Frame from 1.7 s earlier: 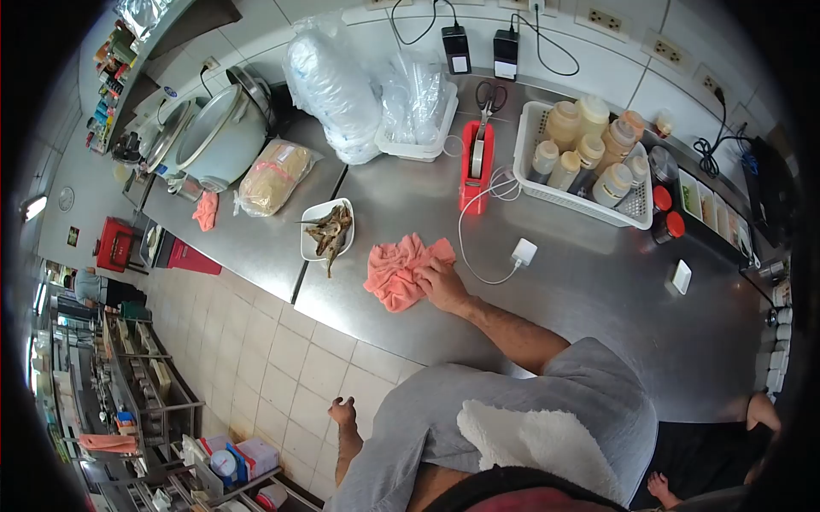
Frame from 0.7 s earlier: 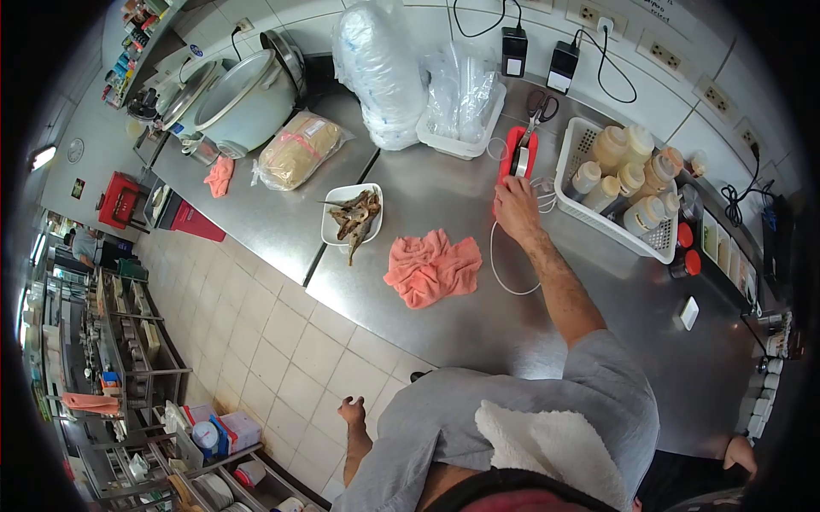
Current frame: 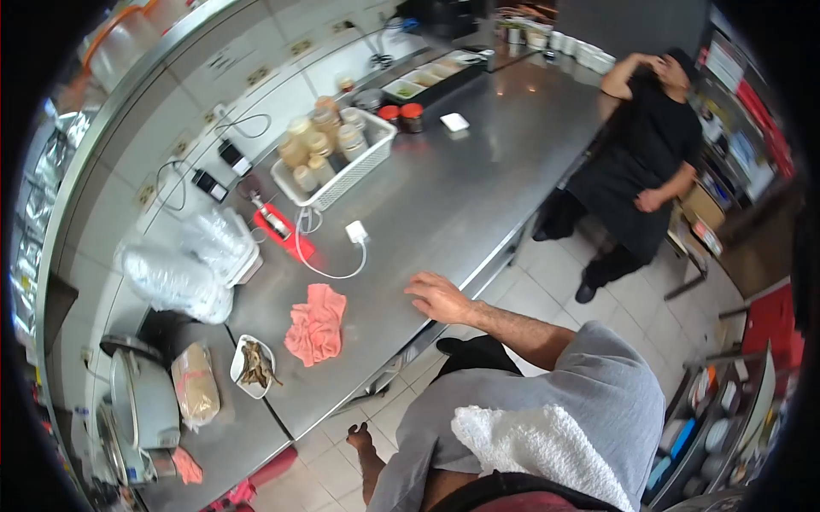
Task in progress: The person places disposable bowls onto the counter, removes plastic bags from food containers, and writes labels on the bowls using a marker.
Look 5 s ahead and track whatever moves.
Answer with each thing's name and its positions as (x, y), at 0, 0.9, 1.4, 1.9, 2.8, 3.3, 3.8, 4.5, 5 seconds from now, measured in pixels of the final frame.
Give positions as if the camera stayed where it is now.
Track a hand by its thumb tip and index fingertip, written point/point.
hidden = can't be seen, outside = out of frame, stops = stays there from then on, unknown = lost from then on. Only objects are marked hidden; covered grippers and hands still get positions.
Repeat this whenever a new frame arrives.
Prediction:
left hand: (366, 422)/(357, 425) (475, 419)/(463, 414) (533, 411)/(528, 405) (648, 350)/(643, 344) (749, 238)/(748, 238) (746, 176)/(744, 175) (715, 126)/(712, 120) (705, 119)/(702, 115) unknown
right hand: (417, 307)/(407, 295) (619, 413)/(617, 403) (659, 417)/(659, 409) (707, 409)/(707, 404) (756, 329)/(755, 328) (770, 288)/(769, 286) (762, 278)/(761, 279) (765, 266)/(764, 268) unknown

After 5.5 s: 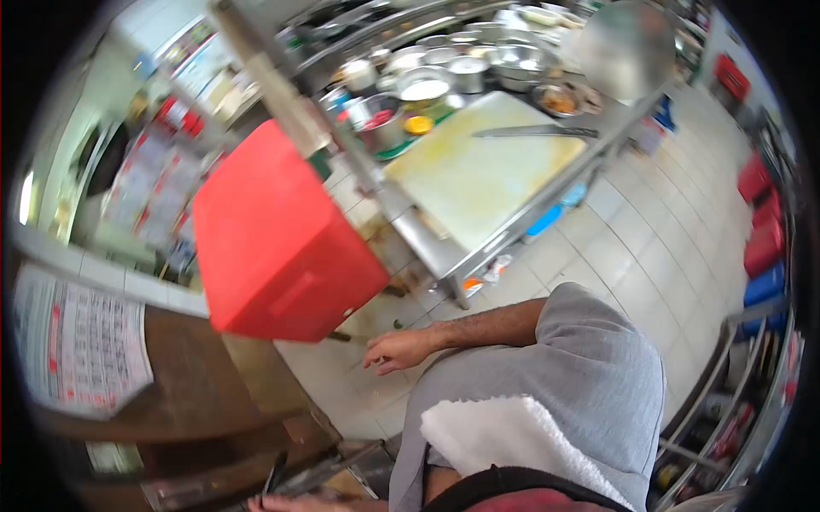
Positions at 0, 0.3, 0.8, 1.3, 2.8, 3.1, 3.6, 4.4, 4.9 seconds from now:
black marker: (273, 479) (413, 309) (556, 175) (671, 191) (666, 99) (661, 89) (675, 77) (686, 47) (672, 65)
black marker cap: hidden hidden hidden hidden hidden hidden hidden (661, 77) (643, 70)
left hand: (261, 508)/(251, 509) (392, 307)/(384, 293) (547, 160)/(549, 151) (631, 180)/(626, 170) (667, 112)/(660, 111) (660, 104)/(657, 107) (674, 90)/(672, 90) (664, 74)/(661, 78) (644, 69)/(639, 65)
right hand: (382, 375)/(370, 369) (477, 275)/(463, 251) (557, 195)/(545, 180) (671, 200)/(666, 201) (666, 87)/(663, 89) (661, 73)/(663, 79) (675, 64)/(676, 69) (688, 43)/(687, 43) (675, 57)/(667, 61)

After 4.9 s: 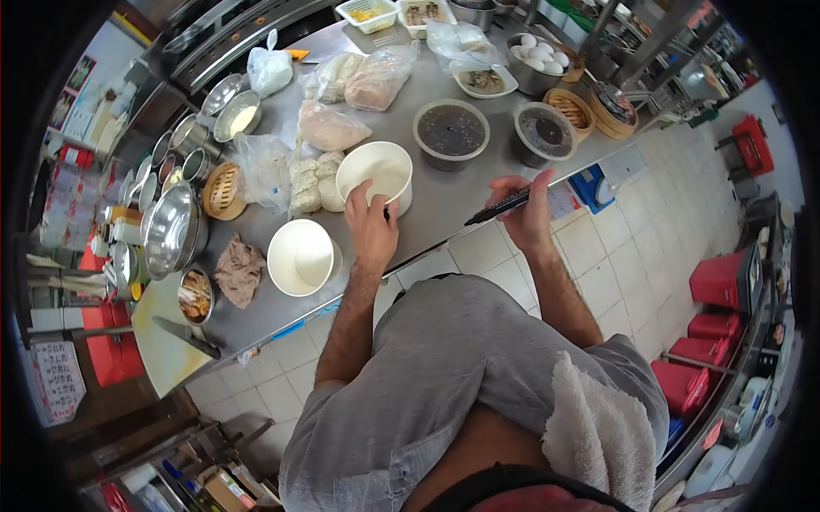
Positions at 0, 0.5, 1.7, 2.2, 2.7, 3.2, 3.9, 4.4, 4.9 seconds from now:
black marker: (502, 206) (469, 200) (485, 196) (727, 205) (432, 210) (378, 228) (423, 223) (404, 218) (415, 192)
black marker cap: (386, 212) (367, 208) hidden (319, 297) (267, 277) (270, 289) (296, 271) (289, 279) (276, 303)
white paper bowl: (375, 178) (413, 204) (380, 171) stops
white paper bowl: (304, 257) (304, 257) (304, 257) (303, 253) (323, 246) (336, 256) (367, 251) (365, 255) (289, 262)
left hand: (395, 205)/(384, 195) (384, 193)/(382, 201) (383, 224)/(366, 199) (321, 281)/(315, 277) (274, 253)/(283, 257) (279, 268)/(289, 266) (306, 253)/(321, 252) (298, 260)/(310, 268) (283, 282)/(283, 283)
right hand: (550, 174)/(497, 185) (453, 205)/(452, 191) (471, 195)/(472, 189) (737, 208)/(732, 201) (416, 222)/(412, 203) (361, 246)/(352, 237) (405, 241)/(397, 230) (388, 231)/(383, 221) (404, 197)/(399, 188)

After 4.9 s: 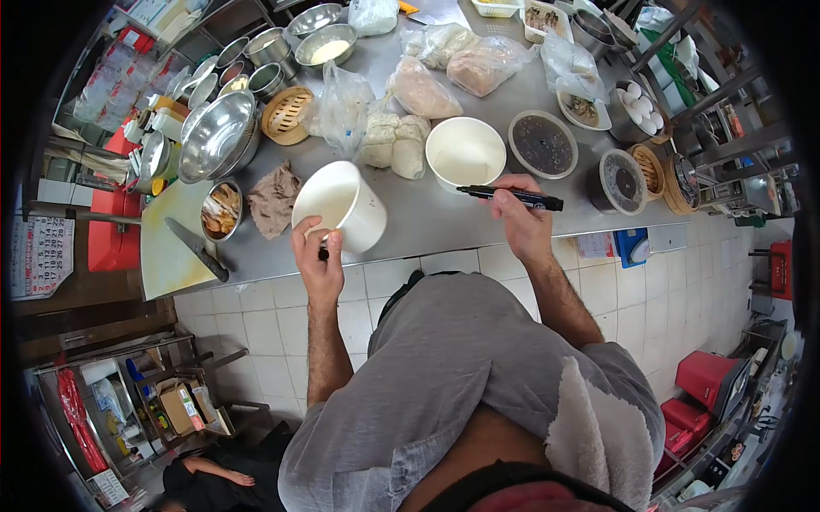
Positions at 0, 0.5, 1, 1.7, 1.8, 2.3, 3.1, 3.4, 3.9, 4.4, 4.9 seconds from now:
black marker: (512, 197) (481, 217) (490, 227) (510, 256) (514, 265) (457, 357) (375, 449) (340, 452) (265, 452) (198, 454) (165, 447)
black marker cap: (323, 252) (333, 255) (396, 246) (442, 289) (440, 294) (401, 369) hidden hidden hidden hidden hidden
white paper bowl: (340, 210) (351, 196) stops
left hand: (339, 233)/(336, 233) (343, 238)/(346, 230) (361, 236)/(401, 241) (464, 280)/(456, 283) (466, 288)/(455, 286) (425, 361)/(410, 362) (380, 455)/(374, 447) (319, 448)/(327, 443) (252, 453)/(261, 458) (200, 458)/(196, 454) (170, 449)/(172, 452)
right hand: (501, 197)/(498, 187) (486, 213)/(471, 203) (490, 233)/(482, 218) (512, 259)/(497, 254) (514, 270)/(500, 264) (457, 358)/(450, 348) (376, 461)/(371, 449) (347, 468)/(336, 457) (272, 457)/(267, 451) (193, 451)/(192, 445) (150, 396)/(153, 394)

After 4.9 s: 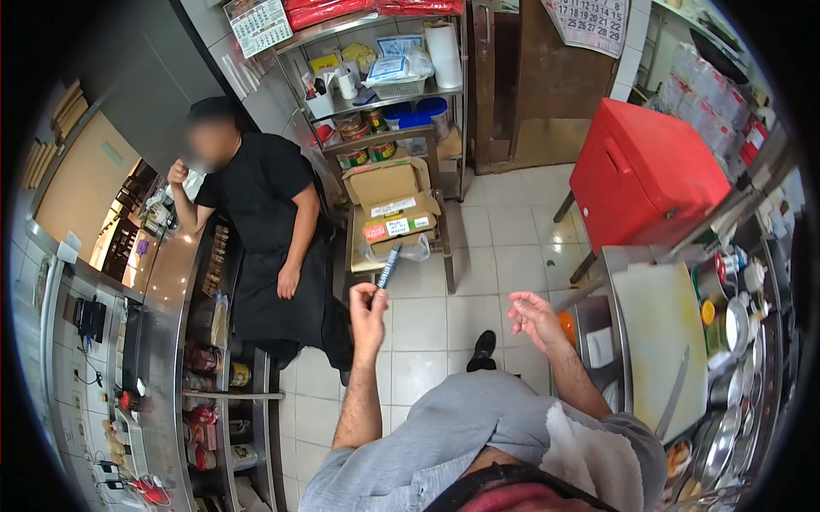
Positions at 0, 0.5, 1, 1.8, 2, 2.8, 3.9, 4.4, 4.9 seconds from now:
black marker: (386, 274) (354, 112) (312, 75) hidden hidden hidden hidden hidden hidden
left hand: (385, 291)/(376, 289) (355, 121)/(347, 123) (319, 77)/(319, 77) (360, 63)/(352, 63) (388, 56)/(382, 55) (518, 50)/(519, 50) (724, 251)/(726, 246) (653, 449)/(658, 450) outside
right hand: (518, 302)/(511, 298) (516, 166)/(512, 168) (521, 123)/(520, 126) (518, 111)/(519, 117) (520, 120)/(521, 125) (577, 187)/(577, 194) (566, 372)/(562, 375) (560, 502)/(570, 506) unknown

